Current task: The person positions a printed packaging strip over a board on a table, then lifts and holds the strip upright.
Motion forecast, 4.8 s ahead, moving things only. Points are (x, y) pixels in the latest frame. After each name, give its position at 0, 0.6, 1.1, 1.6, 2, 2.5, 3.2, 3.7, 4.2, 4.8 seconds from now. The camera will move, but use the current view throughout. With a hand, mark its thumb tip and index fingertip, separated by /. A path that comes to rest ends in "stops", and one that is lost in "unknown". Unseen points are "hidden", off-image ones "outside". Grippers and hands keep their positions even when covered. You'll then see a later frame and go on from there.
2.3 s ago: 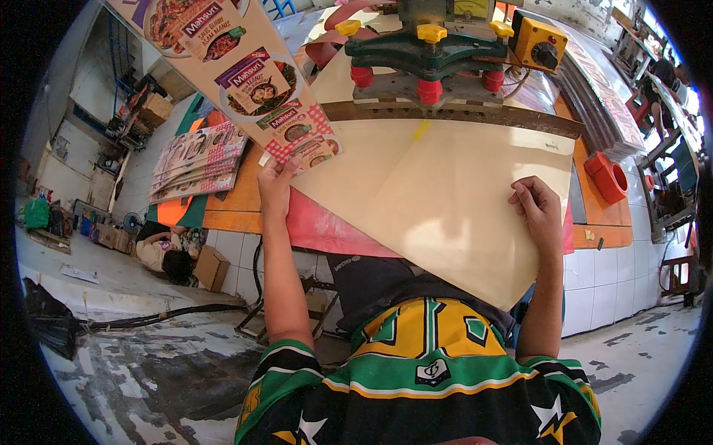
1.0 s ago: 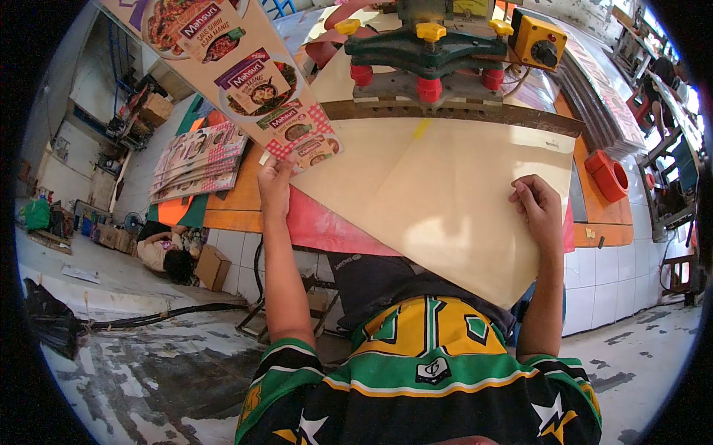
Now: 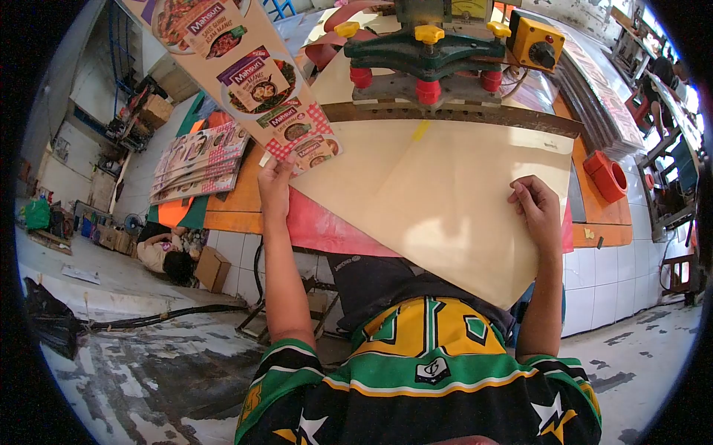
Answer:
printed Mahsuri packaging strip: (239, 62) (241, 65) (241, 63) (242, 63) (242, 63) (242, 62) (242, 63) (243, 60) (267, 54) (423, 61)
left hand: (292, 156)/(293, 148) (293, 157)/(293, 149) (292, 158)/(293, 150) (292, 158)/(292, 149) (293, 157)/(293, 149) (291, 157)/(293, 149) (292, 156)/(293, 149) (284, 152)/(284, 140) (305, 174)/(306, 166) (400, 179)/(402, 171)

